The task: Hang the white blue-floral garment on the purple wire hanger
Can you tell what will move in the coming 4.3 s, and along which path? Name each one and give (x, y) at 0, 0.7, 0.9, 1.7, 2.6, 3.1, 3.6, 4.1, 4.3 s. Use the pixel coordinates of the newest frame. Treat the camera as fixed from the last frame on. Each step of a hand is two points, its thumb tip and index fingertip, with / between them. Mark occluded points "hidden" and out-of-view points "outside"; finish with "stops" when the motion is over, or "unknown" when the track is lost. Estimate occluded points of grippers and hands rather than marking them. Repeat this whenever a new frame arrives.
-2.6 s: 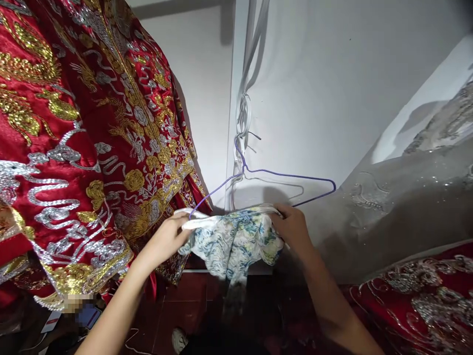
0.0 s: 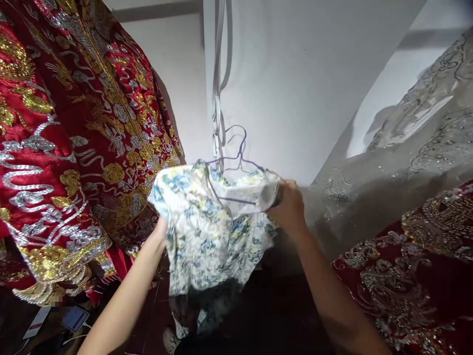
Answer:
white blue-floral garment: (211, 229) (205, 224) (203, 228) (227, 215) (215, 216) (230, 237) (227, 264) (214, 247) (214, 238)
purple wire hanger: (238, 179) (215, 179) stops
right hand: (262, 202)/(269, 174) (244, 213)/(251, 195) (224, 227)/(221, 238) (222, 226)/(223, 243) (225, 209)/(224, 220) (246, 237)/(246, 253) (232, 242)/(229, 255) (236, 201)/(237, 205) (240, 203)/(246, 211)

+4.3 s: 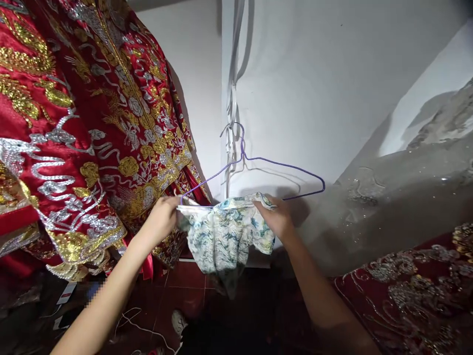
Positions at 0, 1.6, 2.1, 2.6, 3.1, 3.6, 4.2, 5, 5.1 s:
white blue-floral garment: (225, 237) (246, 239) (251, 231) (230, 292) (212, 247) (240, 233) (235, 222) (230, 222) (226, 223)
purple wire hanger: (248, 179) (235, 173) (253, 161) (209, 213) (195, 198) (235, 177) (237, 182) stops
left hand: (179, 218)/(190, 217) (197, 173)/(198, 175) (210, 165)/(216, 158) (220, 216)/(223, 215) (187, 184)/(188, 188) (228, 235)/(234, 216) (238, 254)/(237, 249) (237, 167)/(218, 159) (234, 177)/(221, 169)

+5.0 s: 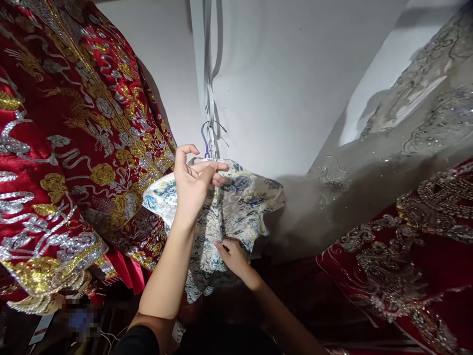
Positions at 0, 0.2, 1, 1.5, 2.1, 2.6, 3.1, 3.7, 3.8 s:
white blue-floral garment: (218, 219) (215, 220) (236, 212) (210, 231) (205, 249) (214, 282) (213, 257) (202, 227) (200, 226)
left hand: (219, 164)/(200, 158) (218, 174)/(205, 167) (214, 201)/(187, 183) unknown
right hand: (219, 242)/(224, 253) (228, 213)/(226, 204) (309, 193)/(303, 195) (252, 211)/(252, 212) (209, 224)/(201, 235) (217, 270)/(213, 266) (227, 200)/(224, 198) (228, 203)/(225, 207) (231, 204)/(227, 202)

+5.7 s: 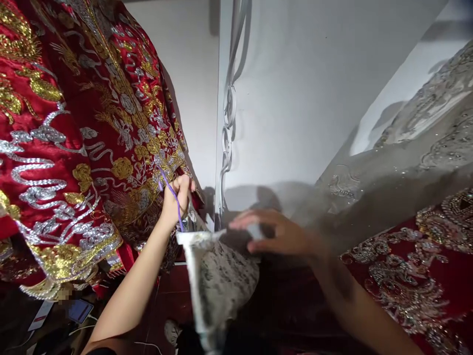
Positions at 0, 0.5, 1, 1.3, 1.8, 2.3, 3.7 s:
white blue-floral garment: (218, 276) (197, 294) (220, 216) (211, 221) (212, 226) (212, 232) (239, 217)
purple wire hanger: (181, 223) (221, 240) (227, 157) (224, 180) stops
left hand: (191, 175)/(195, 192) (257, 216)/(249, 200) unknown
right hand: (252, 255)/(233, 230) (242, 231)/(245, 203) (257, 182)/(269, 147) (251, 208)/(261, 178) (218, 242)/(217, 250) (224, 248)/(226, 253) (255, 176)/(251, 186)

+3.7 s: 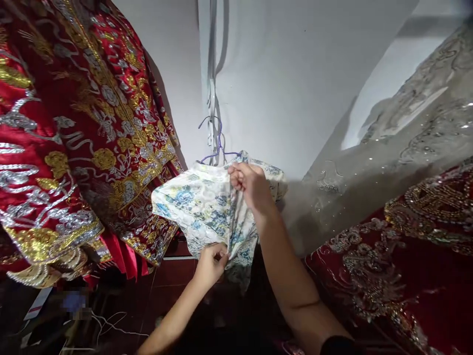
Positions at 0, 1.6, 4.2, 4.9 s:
white blue-floral garment: (220, 209) (230, 261) (220, 207) (232, 221)
purple wire hanger: (220, 158) (220, 158) (220, 158) (232, 153)
left hand: (227, 253)/(225, 260) (232, 227)/(231, 234) (188, 174)/(192, 174) (222, 166)/(229, 153)
right hand: (233, 168)/(229, 178) (233, 233)/(228, 236) (269, 188)/(268, 198) (278, 207)/(268, 203)

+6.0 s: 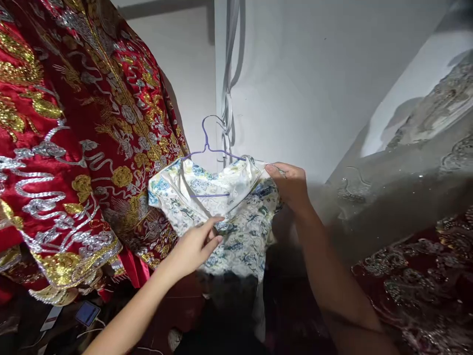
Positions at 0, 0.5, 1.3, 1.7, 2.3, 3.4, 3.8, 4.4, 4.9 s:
white blue-floral garment: (225, 225) (220, 208) (235, 230) (234, 230) (233, 221) (226, 210) (243, 223) (202, 250) (221, 262)
purple wire hanger: (208, 170) (207, 164) (231, 184) stops
left hand: (221, 238)/(226, 222) (217, 217)/(210, 201) (235, 245)/(234, 238) (227, 249)/(218, 246) (236, 179)/(214, 177) (228, 206)/(218, 206) (205, 181)/(193, 172) (171, 221)/(168, 226) (211, 247)/(209, 234)
right hand: (268, 164)/(265, 173) (271, 162)/(267, 171) (293, 183)/(289, 187) (267, 234)/(269, 234) (232, 248)/(236, 260) (252, 168)/(248, 180) (319, 202)/(305, 202) (218, 230)/(218, 228) (211, 242)/(214, 242)

